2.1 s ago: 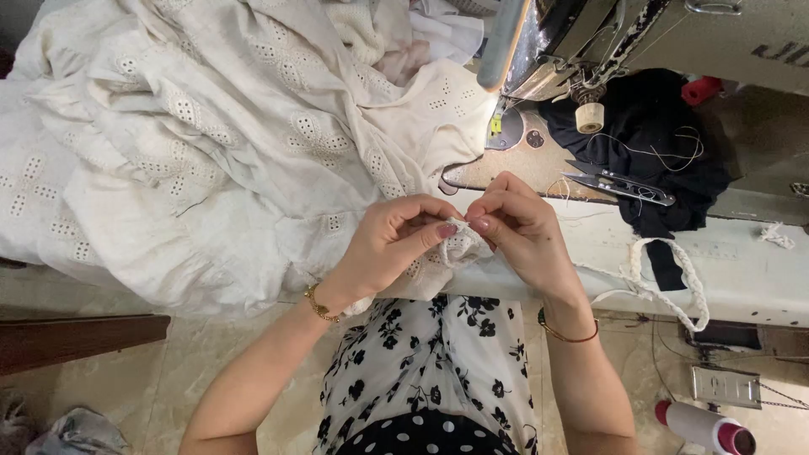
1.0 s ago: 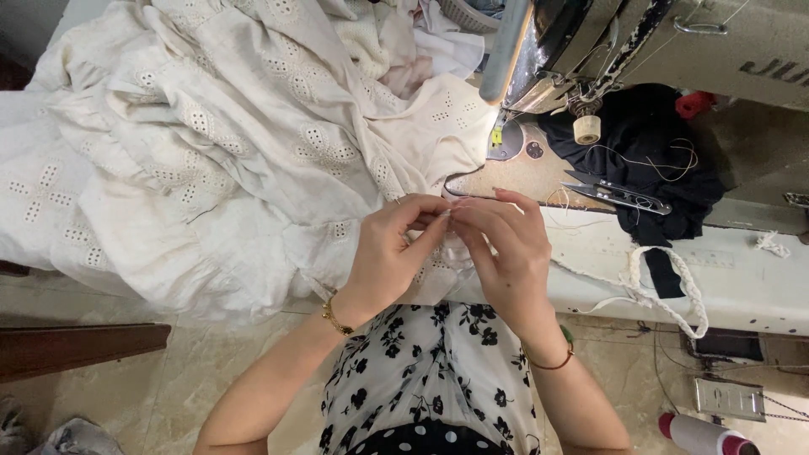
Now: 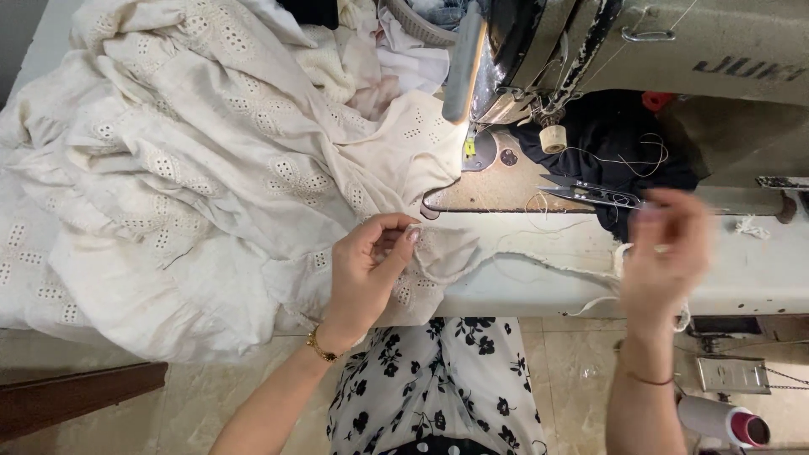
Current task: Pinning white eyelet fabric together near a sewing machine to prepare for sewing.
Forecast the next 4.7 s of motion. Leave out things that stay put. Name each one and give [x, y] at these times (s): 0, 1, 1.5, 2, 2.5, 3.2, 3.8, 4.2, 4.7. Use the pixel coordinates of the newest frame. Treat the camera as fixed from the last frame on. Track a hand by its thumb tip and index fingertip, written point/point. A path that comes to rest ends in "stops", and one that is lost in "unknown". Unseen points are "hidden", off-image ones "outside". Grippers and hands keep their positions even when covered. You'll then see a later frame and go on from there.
white braided cord: [607, 278] [622, 292] [622, 290] [614, 288] stops
sewing needle with white thread: [640, 207] [794, 191] [753, 191] [428, 223] [427, 225] [426, 226] [429, 242] stops
left hand: [413, 238]/[415, 227] [396, 230]/[396, 221] [410, 232]/[412, 225] [416, 235]/[423, 226] [416, 236]/[424, 226] [417, 235]/[422, 225] [409, 228]/[413, 217] stops
right hand: [656, 211]/[659, 204] [800, 213]/[773, 215] [746, 219]/[744, 219] [436, 238]/[438, 221] [443, 235]/[440, 225] [439, 233]/[438, 224] [442, 252]/[441, 243] [433, 252]/[434, 240] [432, 251]/[433, 238]

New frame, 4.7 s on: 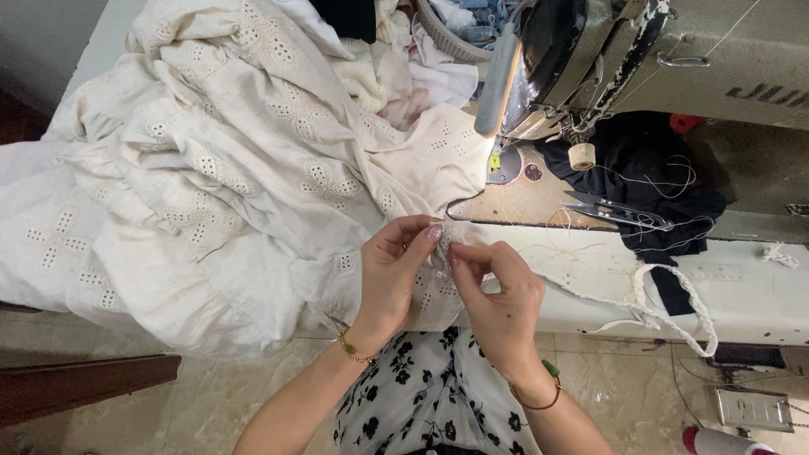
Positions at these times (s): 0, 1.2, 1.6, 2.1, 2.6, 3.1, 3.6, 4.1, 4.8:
white braided cord: [638, 307] [636, 307] [637, 308] [637, 308] [642, 310] [646, 313] [637, 318] [649, 312] [654, 313]
sewing needle with white thread: [450, 246] [450, 241] [453, 241] [461, 239] [473, 218] [586, 196] [754, 218] [492, 258] outside
left hand: [432, 233]/[437, 224] [437, 237]/[441, 225] [440, 241]/[445, 228] [441, 238]/[446, 224] [448, 247]/[452, 235] [462, 256]/[465, 246] [437, 249]/[442, 237] [469, 266]/[476, 259] [462, 259]/[467, 251]
right hand: [457, 260]/[459, 247] [455, 251]/[458, 245] [457, 250]/[465, 243] [466, 250]/[479, 244] [487, 229]/[484, 217] [620, 194]/[596, 203] [758, 211]/[725, 220] [502, 275]/[502, 255] outside

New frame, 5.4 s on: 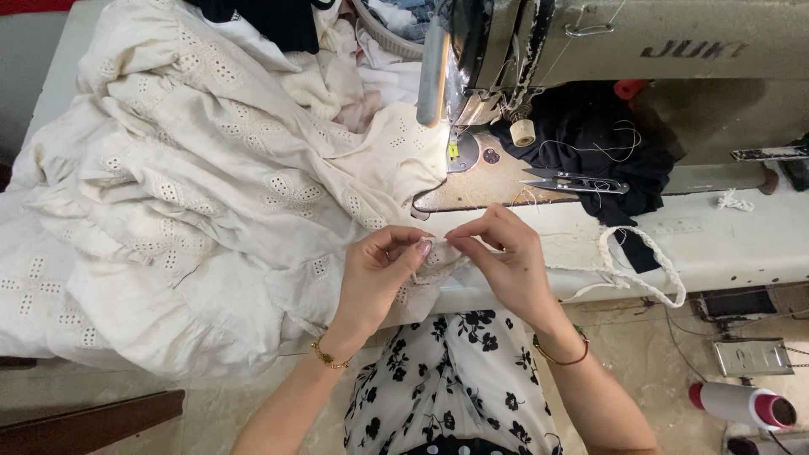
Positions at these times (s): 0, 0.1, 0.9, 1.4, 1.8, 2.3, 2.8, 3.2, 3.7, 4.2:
white eyelet garment: [212, 205] [212, 204] [217, 204] [213, 206] [213, 207] [216, 208] [249, 194] [281, 186] [251, 211] [236, 241]
white braided cord: [605, 269] [605, 269] [612, 271] [608, 271] [620, 275] [586, 272] [636, 266] [617, 222] [453, 200] [419, 214]
sewing needle with white thread: [444, 238] [470, 230] [453, 223] [472, 222] [584, 187] [624, 192] [720, 188] outside outside outside
left hand: [424, 247]/[429, 240] [421, 246]/[427, 238] [420, 246]/[426, 237] [421, 246]/[428, 239] [414, 243]/[420, 234] [408, 239]/[413, 230] [413, 228]/[418, 220] [401, 208]/[401, 198] [261, 234]/[262, 230] [237, 233]/[234, 221]
right hand: [458, 241]/[454, 234] [479, 231]/[474, 229] [466, 235]/[458, 214] [480, 220]/[480, 217] [595, 181]/[592, 192] [633, 185]/[624, 197] [739, 188]/[724, 203] outside outside outside

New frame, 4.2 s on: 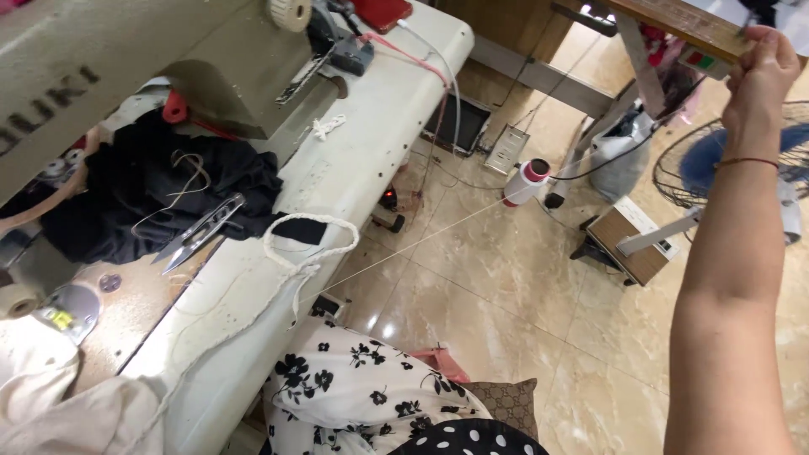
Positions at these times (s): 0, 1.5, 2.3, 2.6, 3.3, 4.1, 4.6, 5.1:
white eyelet garment: [57, 411] outside outside outside outside outside outside outside
white braided cord: [293, 269] [449, 308] [422, 323] [419, 322] [423, 323] [422, 326] [433, 319] [430, 323]
sewing needle with white thread: [743, 38] hidden [231, 326] [233, 323] [244, 317] [238, 326] [231, 323] [246, 318]
left hand: [52, 403]/[47, 388] [202, 325]/[205, 308] [243, 324]/[256, 314] [241, 325]/[253, 311] stops
right hand: [776, 29]/[752, 35] [588, 163]/[625, 113] [251, 332]/[235, 322] [259, 326]/[240, 324] [267, 324]/[253, 316] [260, 328]/[246, 319] [245, 327]/[240, 317] [256, 325]/[257, 318]

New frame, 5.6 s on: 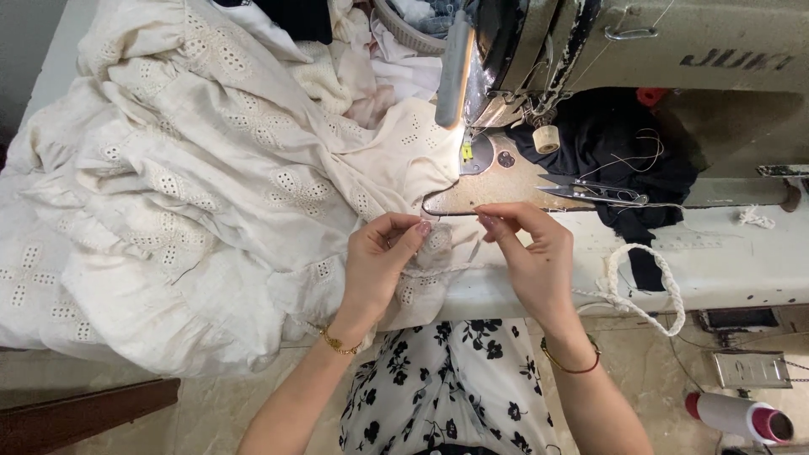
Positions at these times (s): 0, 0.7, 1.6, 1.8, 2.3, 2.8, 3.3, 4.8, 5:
sewing needle with white thread: [475, 212] [441, 225] [467, 223] [443, 228] [442, 229] [444, 231] [449, 230] [450, 252] [451, 253]
right hand: [485, 220]/[477, 210] [445, 241]/[452, 230] [475, 233]/[478, 222] [455, 241]/[454, 229] [452, 238]/[453, 229] [455, 237]/[457, 231] [460, 234]/[460, 227] [458, 263]/[452, 243] [458, 262]/[455, 243]

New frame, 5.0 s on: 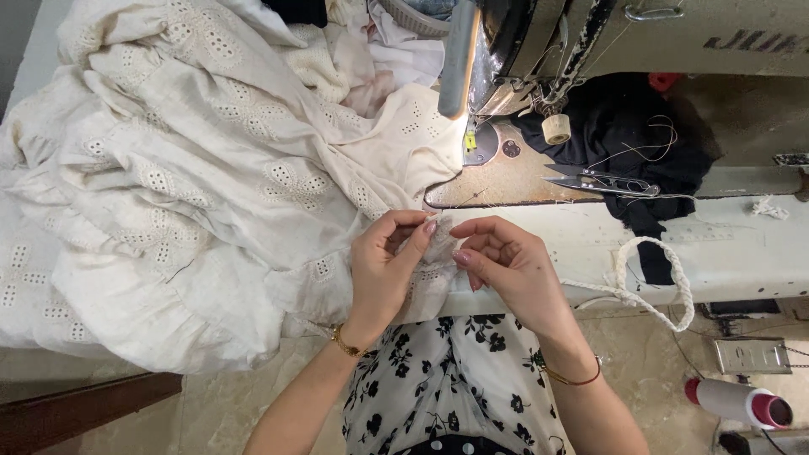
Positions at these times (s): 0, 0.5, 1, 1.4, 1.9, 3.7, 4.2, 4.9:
white eyelet garment: [212, 197] [213, 198] [213, 199] [213, 199] [212, 198] hidden [110, 312] [196, 249]
white braided cord: [619, 292] [621, 293] [622, 294] [623, 292] [451, 264] hidden [282, 346] [499, 359]
sewing needle with white thread: [453, 244] [451, 252] [447, 247] [444, 254] [455, 252] outside [784, 182] [626, 305]
right hand: [460, 254]/[457, 234] [456, 260]/[459, 246] [457, 259]/[446, 245] [461, 250]/[452, 253] [474, 249]/[462, 251] outside unknown

